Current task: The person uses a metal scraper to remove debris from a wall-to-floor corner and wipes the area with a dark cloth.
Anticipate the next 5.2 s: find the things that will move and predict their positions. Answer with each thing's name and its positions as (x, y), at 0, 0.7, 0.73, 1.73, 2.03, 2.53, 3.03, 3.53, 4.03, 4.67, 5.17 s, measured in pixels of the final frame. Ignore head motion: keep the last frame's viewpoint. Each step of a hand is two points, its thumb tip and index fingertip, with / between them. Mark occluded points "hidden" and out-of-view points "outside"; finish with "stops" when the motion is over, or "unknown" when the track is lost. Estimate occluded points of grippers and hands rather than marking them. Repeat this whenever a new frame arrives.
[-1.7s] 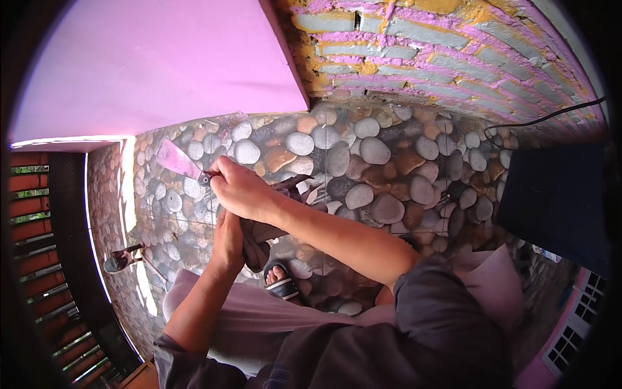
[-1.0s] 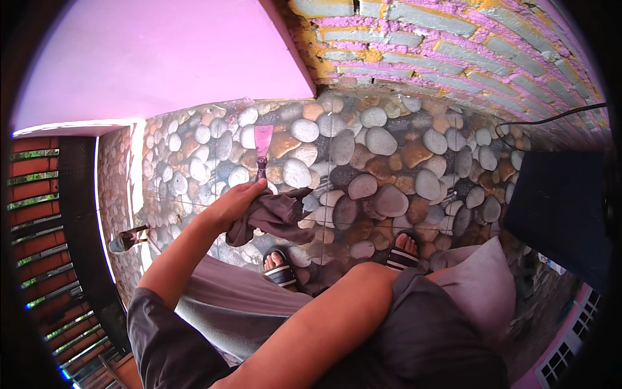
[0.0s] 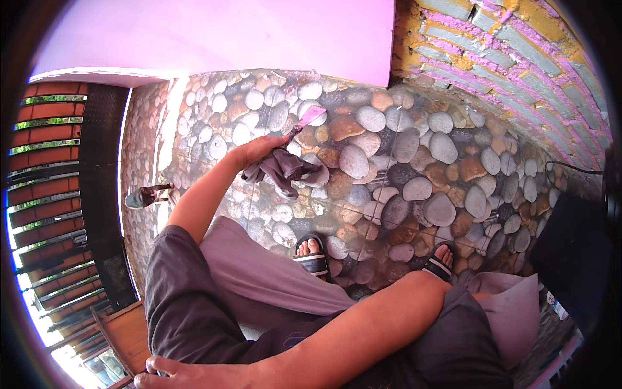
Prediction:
metal scraper with dark handle: (302, 124) (283, 115) (278, 113) (271, 106) (275, 104) (267, 104) (301, 98) (272, 91) (287, 87) (272, 90) (291, 90)
dark grey-purple cloth: (284, 169) (278, 151) (276, 152) (276, 146) (277, 149) (273, 147) (302, 145) (287, 128) (301, 125) (301, 121) (311, 129)
left hand: (290, 137)/(290, 151) (269, 125)/(276, 139) (267, 124)/(274, 139) (270, 121)/(261, 132) (274, 120)/(264, 131) (268, 119)/(257, 131) (298, 117)/(286, 126) (278, 101)/(271, 116) (291, 95)/(286, 111) (280, 97)/(278, 112) (299, 100)/(295, 114)
right hand: outside outside outside outside outside outside (151, 375)/(131, 357) outside outside outside outside

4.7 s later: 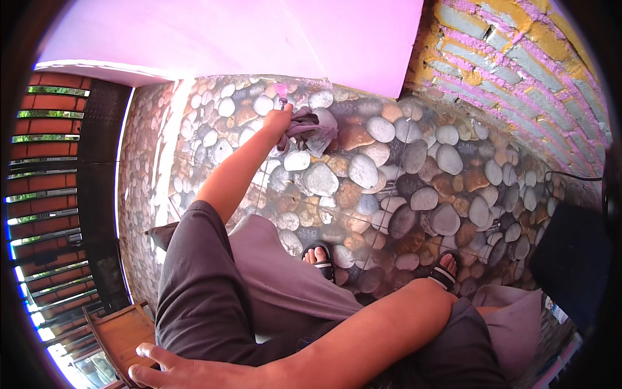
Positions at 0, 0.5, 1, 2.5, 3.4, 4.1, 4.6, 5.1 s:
metal scraper with dark handle: (283, 97) (302, 99) (314, 101) (307, 116) (341, 155) (330, 123) (321, 121) (325, 117)
dark grey-purple cloth: (311, 129) (320, 138) (330, 145) (321, 166) (337, 218) (351, 270) (354, 270) (358, 268)
left hand: (291, 105)/(287, 120) (310, 109)/(304, 122) (321, 114)/(316, 128) (321, 135)/(316, 148) (342, 204)/(349, 207) (351, 246)/(364, 254) (351, 242)/(366, 252) (344, 237)/(361, 245)

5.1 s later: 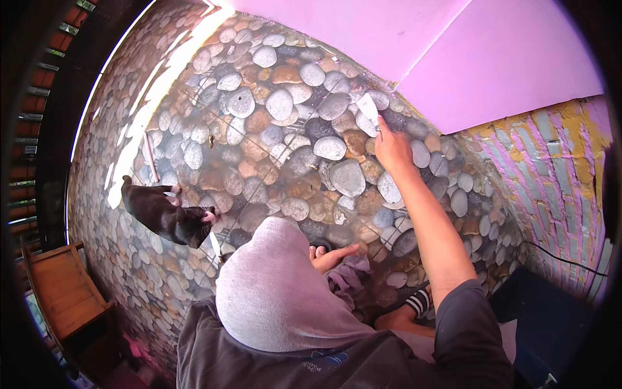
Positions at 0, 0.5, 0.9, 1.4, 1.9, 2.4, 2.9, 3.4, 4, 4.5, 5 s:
metal scraper with dark handle: (374, 118) (363, 121) (347, 122) (364, 104) (352, 105) (363, 102) (361, 105) (379, 102) (387, 124) (381, 122) (386, 118)
right hand: (381, 134)/(383, 117) (365, 142)/(366, 121) (361, 138)/(363, 119) (364, 123)/(367, 106) (359, 123)/(363, 104) (365, 124)/(368, 105) (370, 125)/(375, 106) (376, 125)/(379, 107) (385, 149)/(389, 127) (386, 145)/(391, 123) (384, 143)/(388, 122)

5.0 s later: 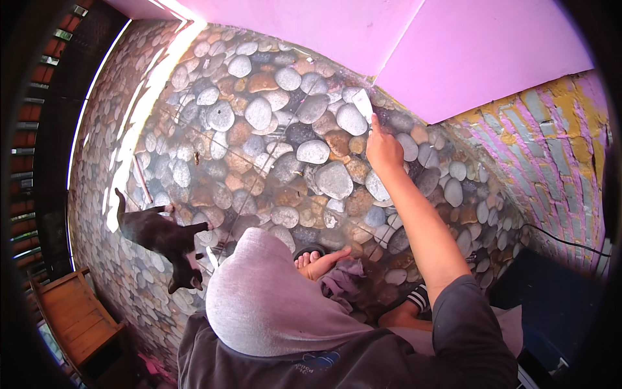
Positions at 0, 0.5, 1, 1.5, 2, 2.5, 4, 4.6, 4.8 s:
metal scraper with dark handle: (368, 114) (373, 145) (329, 166) (304, 186) (309, 201) (302, 202) (325, 262) (320, 266) (326, 269)
dark grey-purple cloth: (342, 279) (343, 278) (338, 232) (341, 221) (343, 223) (333, 220) (404, 131) (393, 120) (399, 124)
left hand: (345, 246)/(357, 260) (341, 244)/(353, 256) (335, 186)/(352, 186) (320, 189)/(340, 192) (326, 212)/(347, 217) (317, 201)/(342, 202) (333, 269)/(330, 271) (330, 275)/(329, 274) (332, 277)/(330, 276)
right hand: (369, 139)/(371, 117) (368, 168)/(375, 146) (351, 189)/(356, 182) (369, 189)/(362, 182) (361, 193)/(355, 178) (359, 195)/(343, 186) (385, 124)/(389, 122) (375, 112)/(375, 109) (383, 120)/(383, 116)

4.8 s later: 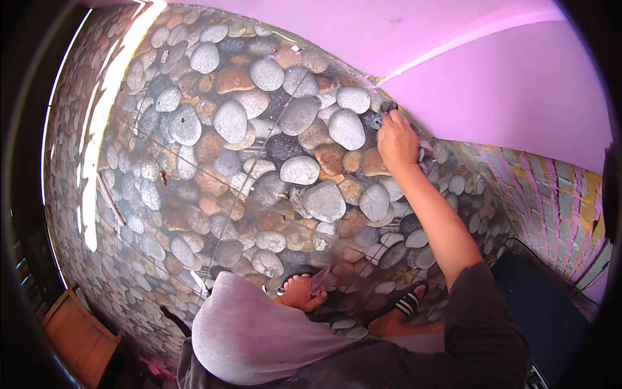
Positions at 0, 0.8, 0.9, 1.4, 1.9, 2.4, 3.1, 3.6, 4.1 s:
dark grey-purple cloth: (400, 134) (354, 111) (326, 114) (317, 143) (334, 131) (325, 140) (369, 115) (367, 99) (381, 106)
right hand: (382, 128)/(383, 122) (322, 99)/(323, 96) (293, 105)/(292, 101) (286, 137)/(286, 132) (307, 133)/(302, 123) (296, 140)/(295, 133) (334, 97)/(330, 82) (336, 90)/(332, 75) (356, 100)/(353, 80)

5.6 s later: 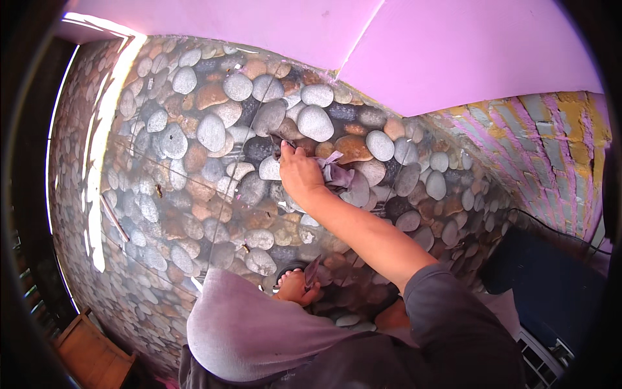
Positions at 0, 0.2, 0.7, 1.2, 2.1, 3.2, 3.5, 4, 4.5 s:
metal scraper with dark handle: (309, 279) (309, 276) (308, 272) (308, 268) (304, 267) (309, 278) (308, 279) (307, 278) (307, 270)
dark grey-purple cloth: (328, 170) (413, 155) (402, 147) (395, 170) (411, 163) (379, 126) (311, 107) (325, 137) (317, 147)
right hand: (297, 161)/(295, 142) (390, 138)/(394, 124) (371, 133)/(371, 114) (367, 162)/(371, 147) (405, 160)/(410, 147) (355, 118)/(350, 99) (274, 102)/(273, 88) (297, 133)/(290, 116) (285, 149)/(274, 133)

